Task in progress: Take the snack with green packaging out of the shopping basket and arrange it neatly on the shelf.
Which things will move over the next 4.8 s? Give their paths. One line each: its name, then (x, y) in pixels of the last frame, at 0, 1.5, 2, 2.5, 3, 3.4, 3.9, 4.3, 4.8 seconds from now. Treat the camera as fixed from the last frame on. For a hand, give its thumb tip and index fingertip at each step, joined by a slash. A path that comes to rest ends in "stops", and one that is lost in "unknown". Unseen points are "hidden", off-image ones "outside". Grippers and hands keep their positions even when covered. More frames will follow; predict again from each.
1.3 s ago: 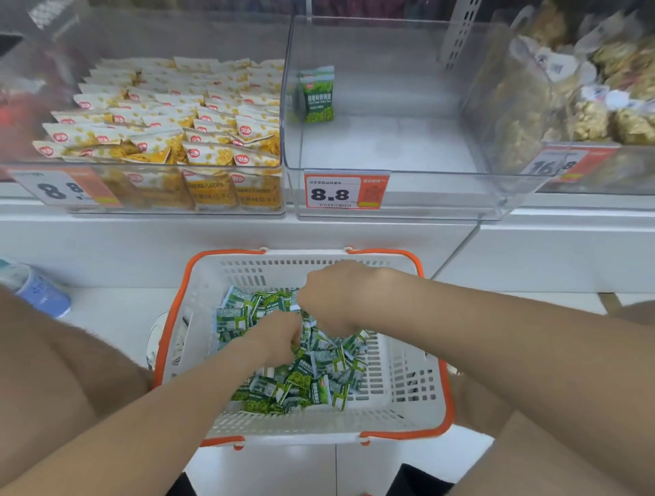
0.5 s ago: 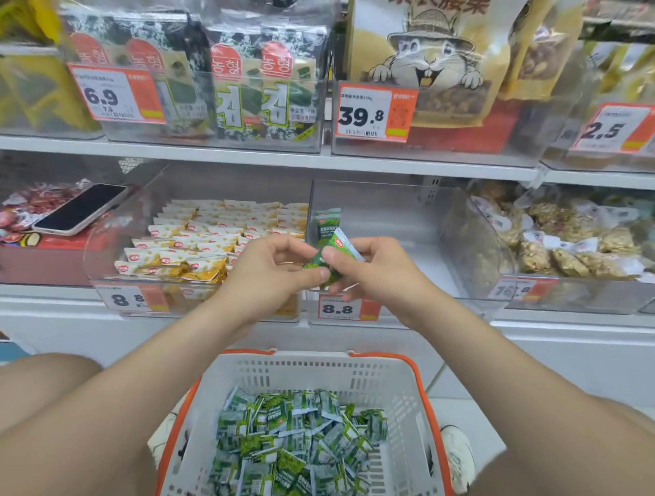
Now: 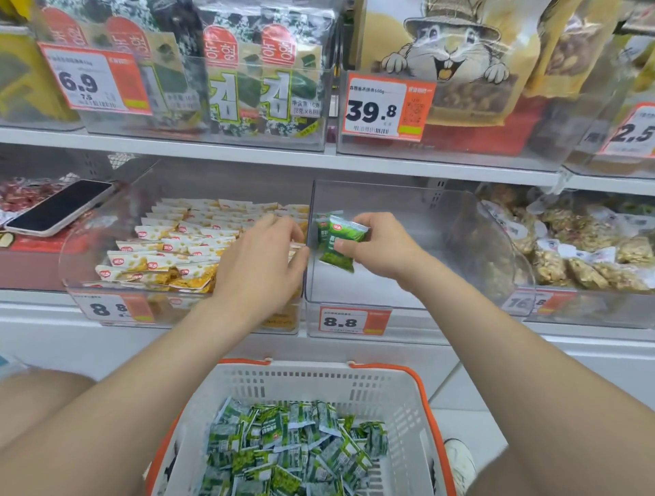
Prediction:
green snack packet: hidden hidden hidden hidden (280, 430) (324, 364) (352, 272) (333, 264) (330, 245)
left hand: (307, 243)/(303, 237) (294, 316)/(279, 318) (217, 440)/(231, 425) (231, 480)/(234, 441) (279, 448)/(276, 447) (324, 357)/(336, 372) (330, 293)/(330, 279) (315, 288)/(305, 235) (314, 285)/(311, 255)
right hand: (337, 243)/(343, 244) (320, 301)/(327, 309) (321, 439)/(319, 447) (305, 442)/(301, 448) (306, 429)/(315, 434) (315, 382)/(327, 356) (344, 269)/(348, 271) (328, 265)/(344, 259) (324, 246)/(351, 220)

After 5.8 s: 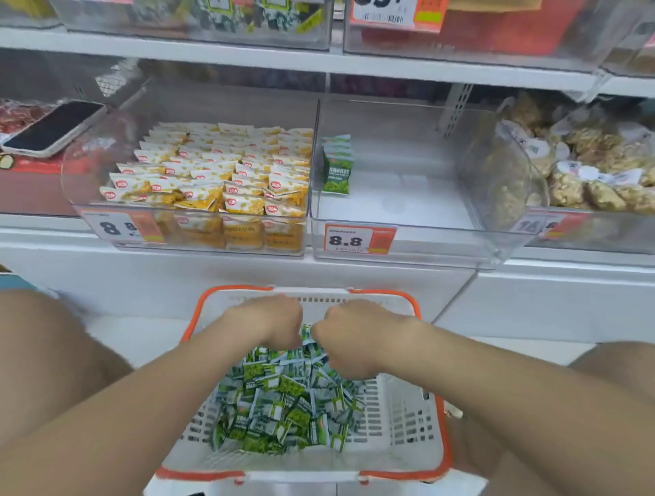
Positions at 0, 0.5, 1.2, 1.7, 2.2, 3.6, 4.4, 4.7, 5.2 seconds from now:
green snack packet: hidden hidden (315, 350) (346, 223) (354, 166) (331, 176) stops
left hand: (291, 336)/(276, 339) (253, 426)/(295, 408) (322, 364)/(328, 348) (340, 240)/(322, 225) (326, 195)/(308, 176) (291, 193)/(287, 199) (257, 448)/(282, 417) (255, 439)/(280, 423) (308, 366)/(304, 363)
right hand: (337, 343)/(334, 345) (330, 388)/(332, 393) (341, 324)/(343, 322) (348, 245)/(350, 231) (352, 165)/(366, 176) (341, 170)/(332, 175) (319, 389)/(324, 396) (320, 402)/(322, 406) (317, 383)/(314, 347)

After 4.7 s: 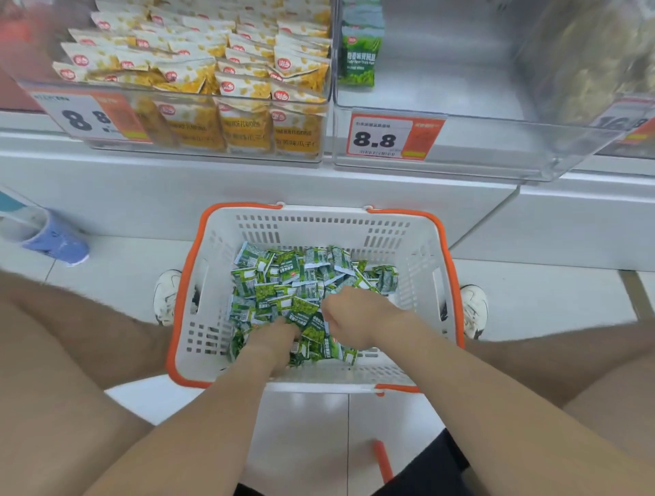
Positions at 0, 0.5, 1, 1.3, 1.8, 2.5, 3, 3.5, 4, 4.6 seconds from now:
green snack packet: hidden (318, 292) (345, 221) (366, 159) (379, 64) (356, 65) (362, 49) stops
left hand: (271, 349)/(295, 336) (326, 284)/(321, 280) (327, 178)/(334, 203) (298, 109)/(320, 143) (332, 97)/(322, 113) (317, 125)/(321, 107) (298, 225)/(297, 224) (260, 347)/(279, 325) (292, 344)/(286, 320) (338, 260)/(315, 227)
right hand: (338, 318)/(339, 322) (337, 301)/(331, 264) (333, 222)/(333, 220) (356, 165)/(353, 150) (366, 70)/(398, 63) (373, 66)/(376, 88) (329, 213)/(316, 216) (346, 326)/(343, 330) (343, 310)/(345, 315) (333, 233)/(335, 232)

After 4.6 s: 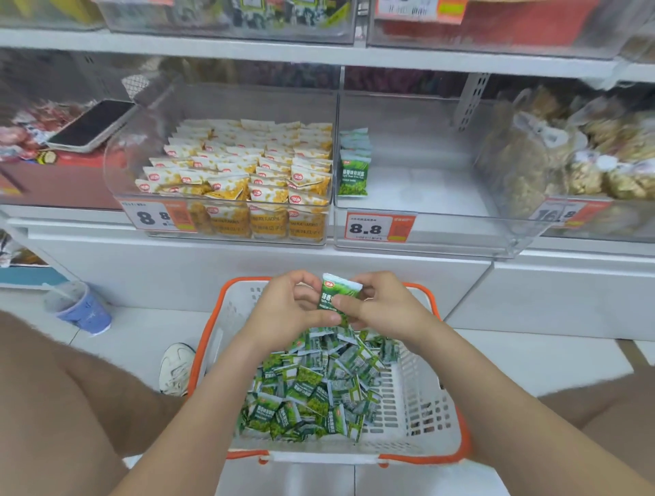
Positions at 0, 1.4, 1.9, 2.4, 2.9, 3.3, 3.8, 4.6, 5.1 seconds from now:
green snack packet: (339, 297) (352, 173) stops
green snack packet: hidden hidden hidden hidden hidden (304, 346) (334, 297) (376, 174) (355, 191)
left hand: (339, 324)/(320, 296) (326, 218)/(325, 199) (304, 250)/(303, 218) (260, 372)/(260, 368) (264, 406)/(267, 398) (310, 348)/(307, 346) (335, 310)/(319, 288) (318, 228)/(324, 199) (317, 236)/(321, 203)
right hand: (335, 300)/(337, 299) (356, 180)/(364, 188) (365, 193)/(358, 189) (329, 332)/(332, 335) (333, 366)/(333, 368) (332, 345)/(333, 339) (334, 302)/(344, 296) (375, 176)/(384, 176) (362, 194)/(371, 178)

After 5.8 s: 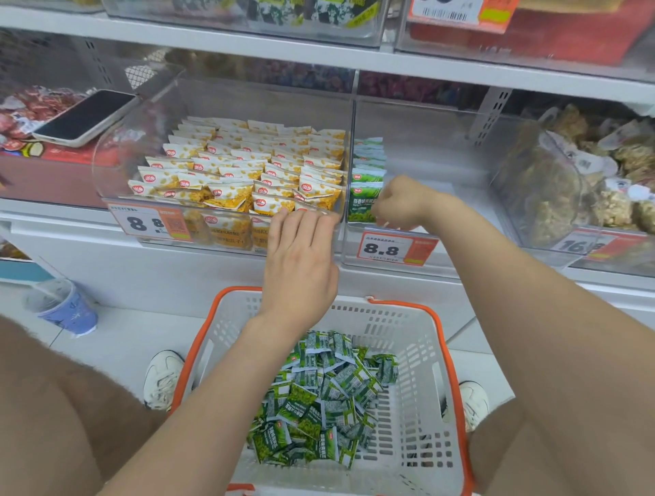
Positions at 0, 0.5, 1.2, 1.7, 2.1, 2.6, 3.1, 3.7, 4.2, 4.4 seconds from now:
green snack packet: hidden hidden hidden hidden hidden (323, 357) (364, 299) (368, 284) (399, 191) (374, 205)
left hand: (322, 262)/(333, 223) (286, 310)/(292, 298) (255, 422)/(255, 402) (233, 436)/(244, 397) (233, 421)/(241, 411) (309, 354)/(319, 327) (359, 297)/(368, 288) (367, 298)/(372, 276) (342, 220)/(344, 206) (349, 215)/(340, 192)
right hand: (384, 208)/(386, 220) (330, 306)/(328, 309) (325, 403)/(323, 409) (327, 407)/(326, 416) (337, 399)/(335, 407) (319, 376)/(318, 342) (355, 318)/(353, 302) (374, 262)/(375, 278) (389, 188)/(410, 201) (369, 211)/(401, 217)

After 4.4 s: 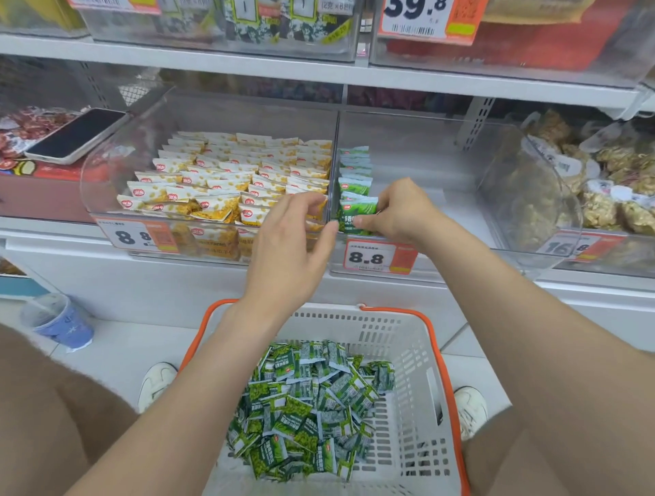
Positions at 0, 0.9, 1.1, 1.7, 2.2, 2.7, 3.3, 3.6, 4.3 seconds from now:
green snack packet: hidden hidden hidden hidden hidden (306, 363) (354, 250) (369, 205) (352, 219)
left hand: (330, 223)/(321, 201) (324, 229)/(323, 214) (303, 236)/(308, 230) (246, 386)/(241, 388) (236, 389)/(239, 384) (309, 345)/(305, 345) (353, 274)/(359, 275) (344, 242)/(338, 235) (340, 222)/(325, 199)
right hand: (353, 219)/(384, 224) (359, 214)/(368, 220) (387, 203)/(380, 211) (327, 388)/(323, 397) (316, 390)/(313, 395) (344, 346)/(308, 343) (360, 252)/(368, 268) (369, 205)/(378, 218) (349, 229)/(366, 213)

